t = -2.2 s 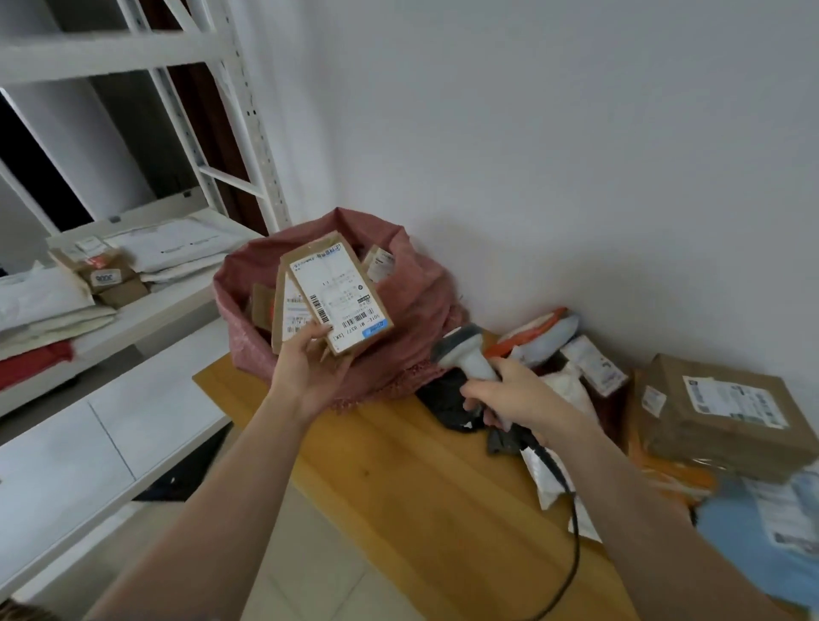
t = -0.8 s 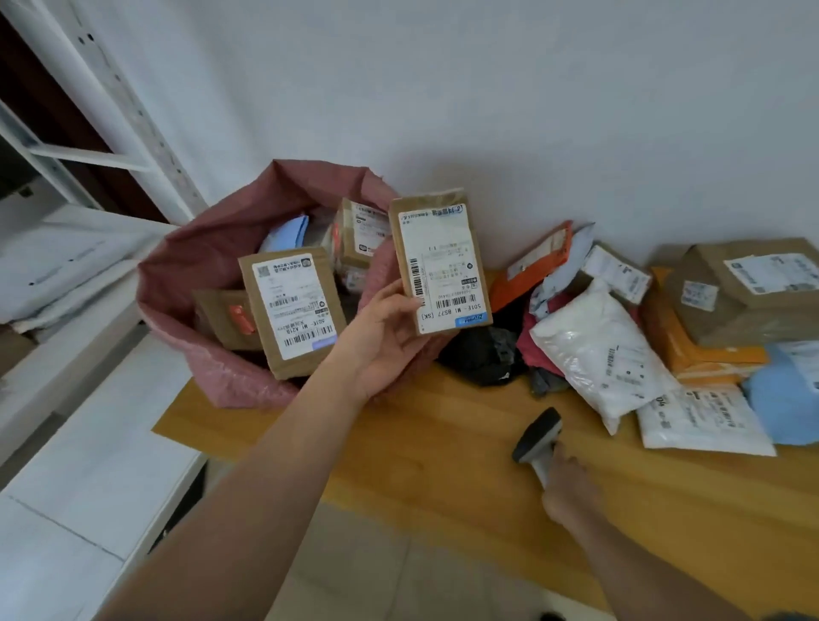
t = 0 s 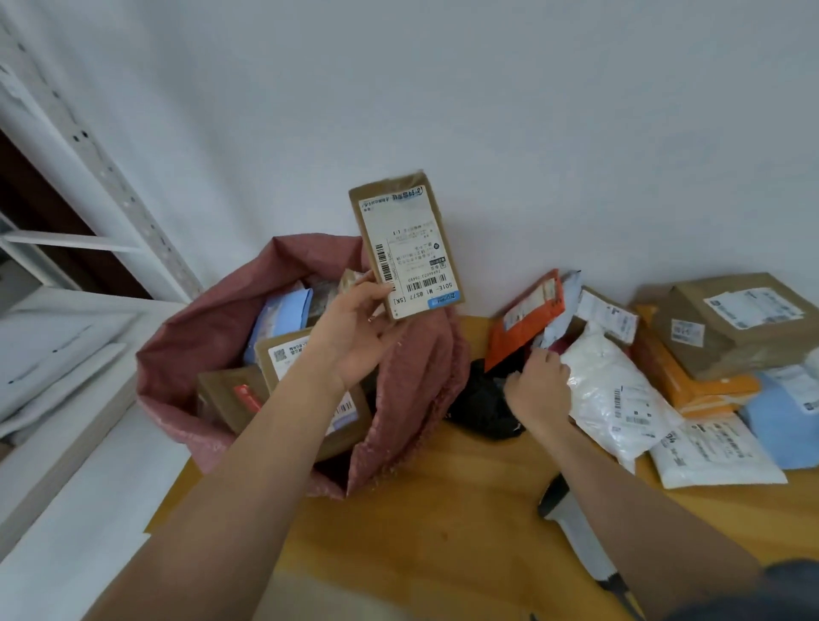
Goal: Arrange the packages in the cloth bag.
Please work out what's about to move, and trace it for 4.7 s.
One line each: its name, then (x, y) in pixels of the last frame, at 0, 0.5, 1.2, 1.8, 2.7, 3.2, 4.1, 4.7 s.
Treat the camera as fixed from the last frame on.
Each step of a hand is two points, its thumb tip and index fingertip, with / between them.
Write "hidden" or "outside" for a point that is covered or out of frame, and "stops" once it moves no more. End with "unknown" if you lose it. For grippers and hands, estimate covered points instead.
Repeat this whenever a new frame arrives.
small cardboard box with white and blue label: (406, 247) (319, 295) (353, 295) stops
red woven cloth bag: (305, 365) (312, 377) (329, 385) (351, 372) (353, 332) (367, 366) (373, 370) (365, 395)
left hand: (394, 291)/(396, 268) (292, 292)/(299, 291) (243, 315)/(241, 315) (208, 251)/(211, 253) (169, 212)/(113, 186) (227, 259)/(193, 242) (233, 204)/(238, 206) (274, 257)/(251, 218)
right hand: (520, 372)/(533, 354) (397, 280)/(410, 261) (395, 331)/(443, 288) (407, 233)/(418, 187) (415, 207)/(423, 180) (442, 272)/(462, 249) (431, 305)/(438, 246) (419, 316)/(417, 302)

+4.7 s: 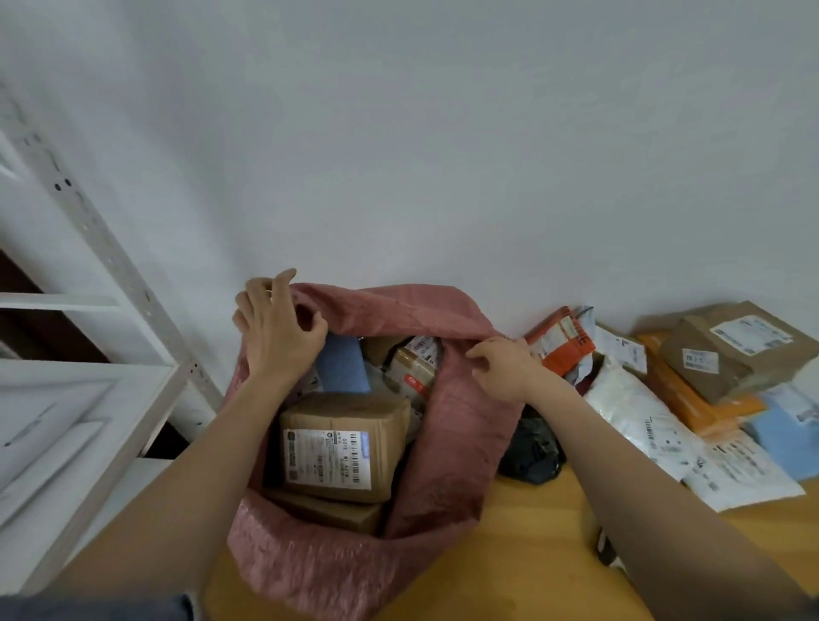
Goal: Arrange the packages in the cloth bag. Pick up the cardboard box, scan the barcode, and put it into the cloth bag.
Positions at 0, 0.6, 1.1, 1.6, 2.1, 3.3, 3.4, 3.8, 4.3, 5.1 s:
grey barcode scanner: (607, 551) (607, 551) (607, 551) (607, 551) (607, 551) (607, 551) (607, 551) (607, 551) (626, 569) (660, 420)
red woven cloth bag: (374, 448) (476, 438) (495, 487) stops
large brown cardboard box: (737, 350) (737, 350) (737, 350) (737, 350) (729, 349) (662, 471) (660, 495) (642, 572) (547, 495) (528, 431)
white plastic mailer bag: (644, 420) (668, 432) (654, 441) stops
left hand: (316, 315)/(289, 273) (525, 375)/(523, 347) (596, 413)/(604, 402) (642, 454)/(646, 443) (683, 416)/(682, 407) (671, 414)/(617, 413) (653, 421)/(588, 408) (653, 531)/(603, 477) (568, 502)/(484, 470) (542, 453)/(479, 445)
right hand: (474, 368)/(463, 352) (645, 418)/(624, 406) (710, 483)/(694, 466) (761, 501)/(756, 487) (784, 343)/(783, 377) (748, 470)/(695, 429) (754, 493)/(684, 443) (712, 545)/(636, 481) (631, 543)/(644, 547) (684, 444)/(687, 438)

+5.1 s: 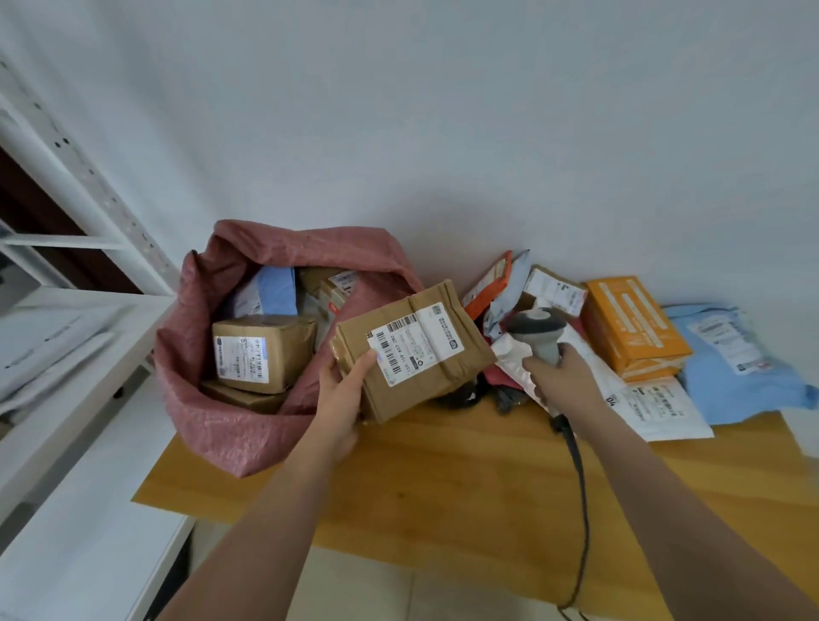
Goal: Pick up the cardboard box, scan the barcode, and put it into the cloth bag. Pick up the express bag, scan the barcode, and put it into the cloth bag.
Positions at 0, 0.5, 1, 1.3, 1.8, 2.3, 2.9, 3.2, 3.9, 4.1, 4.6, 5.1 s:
grey barcode scanner: (543, 348) (545, 300) (545, 301) (550, 303) (553, 317) (499, 300) (442, 253) (420, 254) (470, 255) (530, 259) (618, 278) (619, 281)
large brown cardboard box: (412, 350) (400, 319) (363, 277) (320, 284) (306, 317) (286, 327) (295, 261) (298, 266) (275, 267) (291, 267) stops
left hand: (377, 353)/(348, 351) (370, 308)/(348, 325) (376, 321)/(336, 326) (355, 319)/(323, 343) (344, 337)/(320, 362) (291, 315)/(278, 360) (262, 229)/(266, 260) (238, 253)/(247, 276) (323, 225)/(318, 214) (389, 238)/(388, 229) (521, 302)/(511, 292) (497, 283)/(500, 276)
right hand: (524, 359)/(535, 357) (515, 328)/(523, 325) (505, 322)/(522, 323) (508, 326)/(530, 326) (511, 341)/(526, 338) (462, 315)/(462, 311) (417, 261)/(420, 263) (398, 263)/(402, 265) (446, 263)/(453, 267) (502, 264)/(508, 267) (589, 281)/(592, 286) (588, 288)/(589, 288)

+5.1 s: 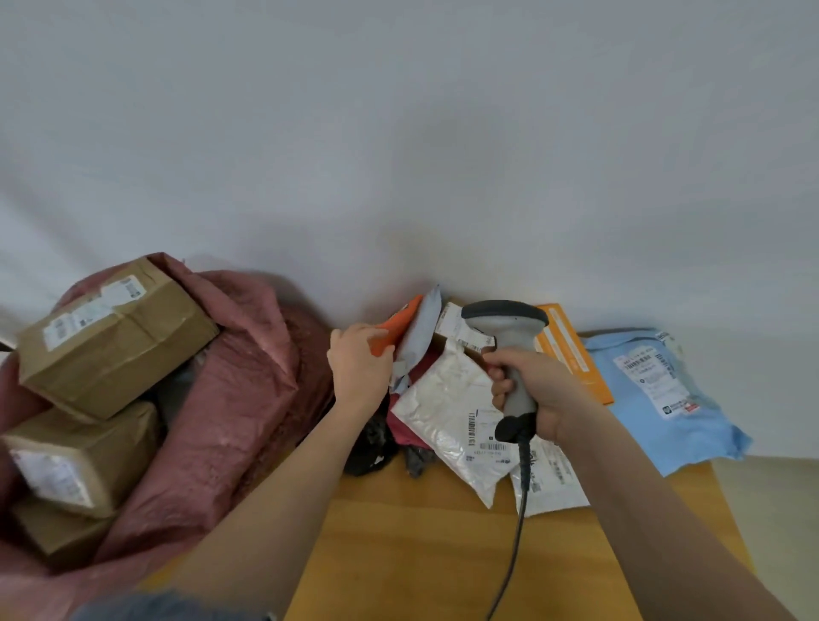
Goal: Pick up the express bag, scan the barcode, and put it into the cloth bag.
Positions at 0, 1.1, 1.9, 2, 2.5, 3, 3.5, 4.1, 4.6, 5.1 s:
grey barcode scanner: (514, 348) (442, 350) (435, 389) (432, 388) (412, 384) (397, 347) (361, 364) (291, 444) (303, 450) (300, 442)
orange MISTINE mailer bag: (394, 328) (367, 379) (339, 392) (326, 381) (299, 366) (346, 416) (294, 409) (242, 405) (234, 408) (209, 406)
left hand: (382, 342)/(386, 332) (270, 315)/(263, 315) (259, 423)/(267, 429) (240, 419)/(250, 421) (234, 428)/(243, 412) (263, 427)/(215, 364) (212, 437)/(218, 446) (153, 445)/(165, 438) (146, 450)/(157, 444) (100, 463)/(113, 451)
right hand: (478, 357)/(481, 356) (396, 366)/(417, 365) (389, 396)/(405, 398) (387, 395)/(404, 392) (353, 391)/(385, 383) (362, 391)/(374, 365) (322, 385)/(335, 373) (266, 473)/(275, 480) (279, 490)/(288, 496) (267, 488)/(278, 478)

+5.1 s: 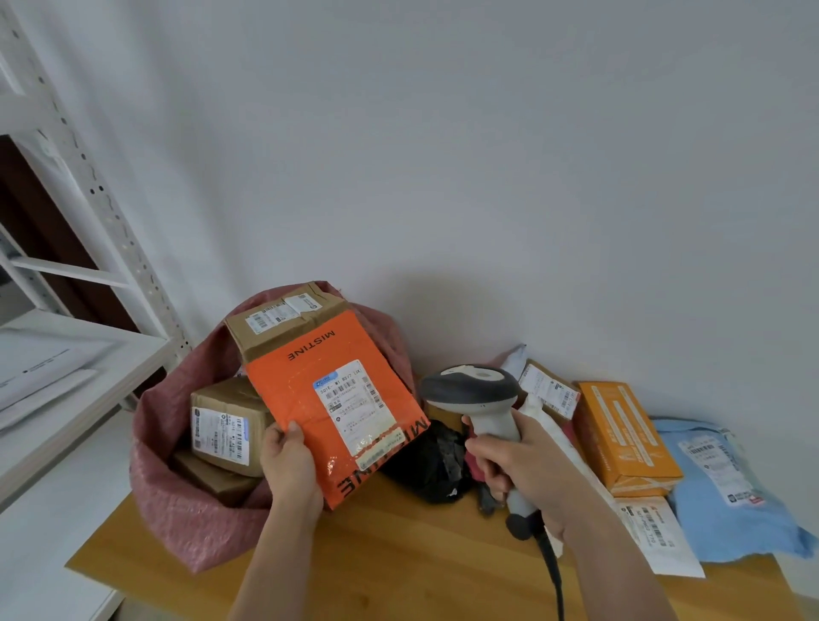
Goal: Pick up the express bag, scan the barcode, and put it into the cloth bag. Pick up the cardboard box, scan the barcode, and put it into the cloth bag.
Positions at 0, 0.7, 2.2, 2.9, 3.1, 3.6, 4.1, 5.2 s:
grey barcode scanner: (489, 417) (437, 423) (613, 440) (651, 472) (657, 474) (635, 474) (577, 475) (574, 479)
orange MISTINE mailer bag: (339, 406) (280, 384) (293, 401) stops
white plastic mailer bag: (559, 442) (559, 442) (559, 442) (569, 451) (577, 454) (540, 448) (480, 430) (451, 425)
left hand: (290, 422)/(299, 415) (255, 444)/(257, 423) (473, 462)/(478, 457) (550, 489)/(546, 495) (549, 490)/(543, 489) (460, 444)/(470, 465) (387, 398)/(400, 417) (364, 388)/(373, 404)
right hand: (464, 445)/(466, 442) (414, 443)/(418, 449) (588, 451)/(588, 445) (632, 482)/(630, 484) (638, 486)/(634, 485) (614, 494)/(618, 492) (558, 505)/(559, 500) (561, 523)/(566, 523)

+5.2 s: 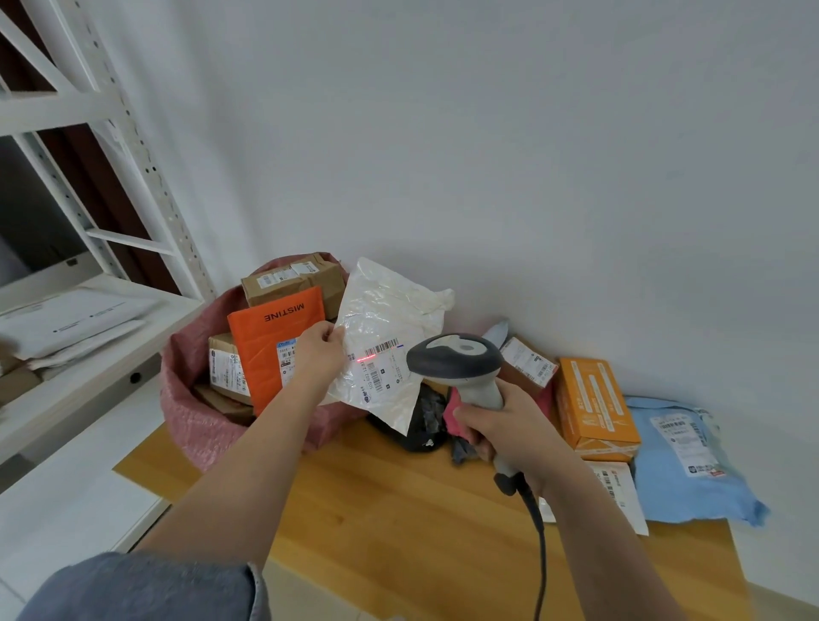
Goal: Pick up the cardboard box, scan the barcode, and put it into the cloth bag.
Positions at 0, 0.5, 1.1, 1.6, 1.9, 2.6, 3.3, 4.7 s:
grey barcode scanner: (473, 387) (455, 386) (436, 377) (416, 350) (401, 363) (434, 338) (414, 332) (528, 406)
red woven cloth bag: (256, 371) (256, 371) (256, 371) (256, 371) (289, 369) (303, 362) (295, 364) (296, 357)
white plastic mailer bag: (384, 342) (357, 346) (258, 323) (289, 308) (300, 313) (312, 332) (305, 353) (285, 364)
left hand: (336, 326)/(343, 339) (307, 332)/(313, 348) (208, 336)/(219, 346) (250, 325)/(257, 331) (265, 333)/(268, 342) (287, 358)/(291, 362) (281, 373)/(261, 383) (422, 440)/(419, 429)
right hand: (459, 418)/(463, 418) (433, 417)/(438, 421) (410, 401)/(417, 402) (395, 363)/(399, 362) (379, 369)/(377, 364) (409, 348)/(406, 334) (391, 343)/(389, 329) (506, 420)/(514, 421)

